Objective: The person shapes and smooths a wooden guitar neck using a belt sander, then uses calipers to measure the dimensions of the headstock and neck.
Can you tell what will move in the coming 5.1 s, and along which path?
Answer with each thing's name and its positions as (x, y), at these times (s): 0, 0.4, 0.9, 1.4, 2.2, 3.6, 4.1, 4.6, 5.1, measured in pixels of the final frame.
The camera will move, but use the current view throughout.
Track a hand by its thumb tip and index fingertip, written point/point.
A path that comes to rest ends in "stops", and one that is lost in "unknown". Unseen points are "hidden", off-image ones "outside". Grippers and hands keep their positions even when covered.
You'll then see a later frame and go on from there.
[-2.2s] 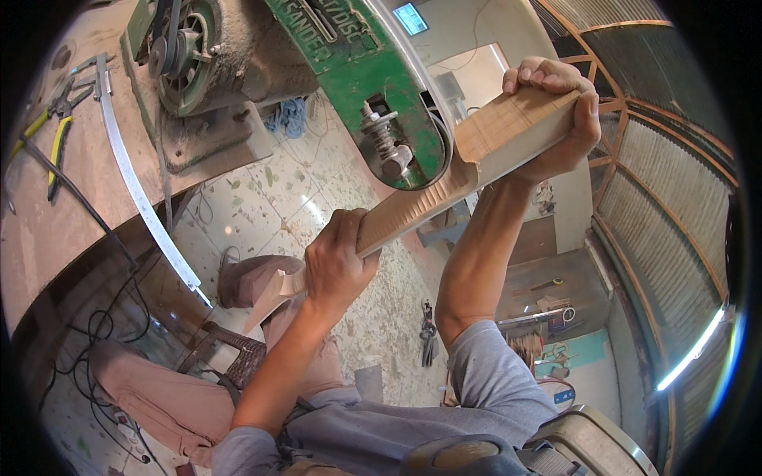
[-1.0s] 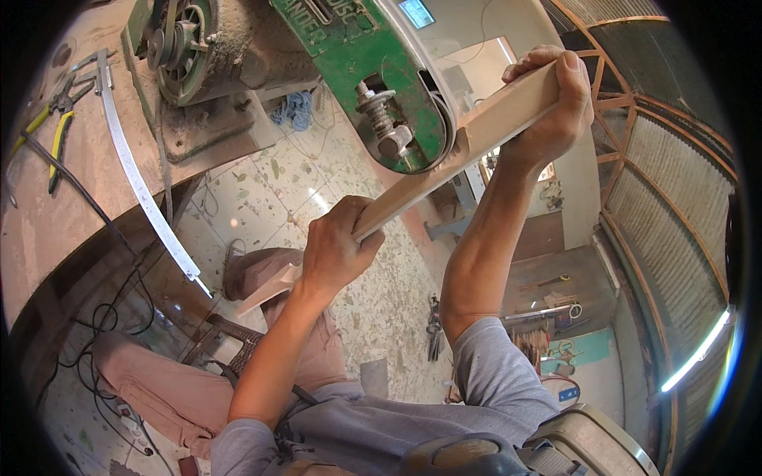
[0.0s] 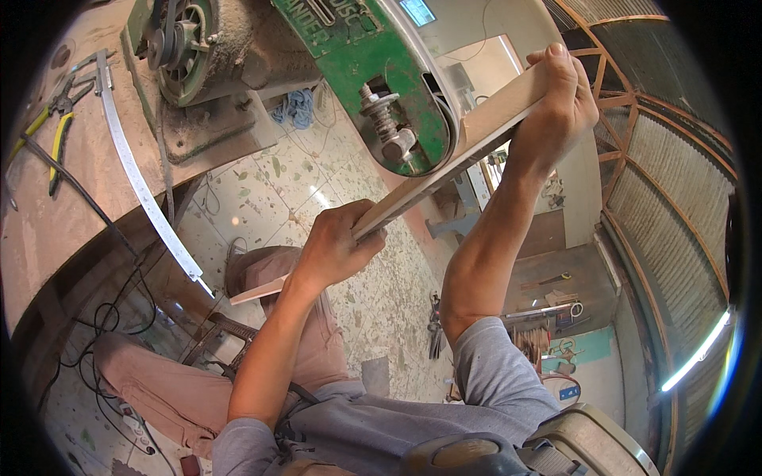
wooden guitar neck: (423, 187) (426, 189) (428, 193) (426, 196) (430, 191) (439, 192) (436, 191) (431, 190) (428, 187)
left hand: (382, 235)/(376, 221) (385, 242)/(381, 227) (391, 247)/(385, 240) (394, 252)/(392, 246) (394, 247)/(396, 238) (379, 235)/(366, 209) (377, 233)/(364, 208) (372, 230)/(363, 206) (372, 224)/(364, 207)
right hand: (561, 52)/(530, 57) (552, 46)/(529, 55) (541, 42)/(531, 52) (535, 40)/(536, 52) (534, 37)/(529, 46) (603, 99)/(559, 72) (599, 102)/(558, 73) (596, 99)/(554, 68) (583, 86)/(539, 58)

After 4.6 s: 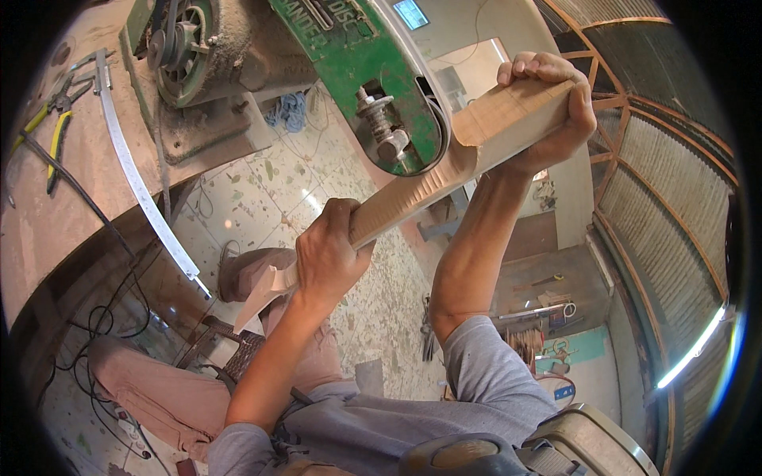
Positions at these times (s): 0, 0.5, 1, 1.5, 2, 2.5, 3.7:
left hand: (365, 230)/(356, 207) (364, 225)/(357, 208) (370, 231)/(362, 211) (372, 229)/(364, 216) (380, 237)/(364, 232) (384, 254)/(371, 255) (386, 259)/(377, 259)
right hand: (583, 100)/(542, 71) (571, 87)/(528, 61) (565, 75)/(524, 58) (555, 61)/(517, 56) (541, 53)/(515, 57) (527, 45)/(530, 58) (518, 42)/(524, 51)

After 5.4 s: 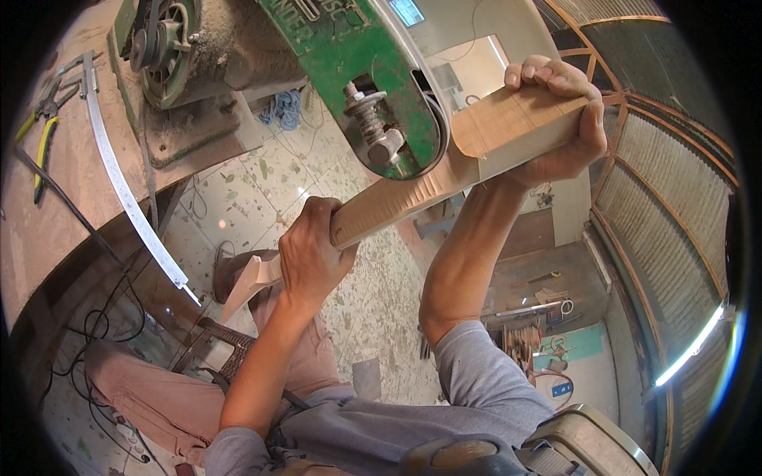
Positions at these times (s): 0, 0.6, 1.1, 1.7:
left hand: (350, 230)/(338, 207) (357, 228)/(345, 213) stops
right hand: (599, 123)/(557, 85) (582, 92)/(536, 65) (574, 77)/(533, 58) (566, 70)/(525, 55)

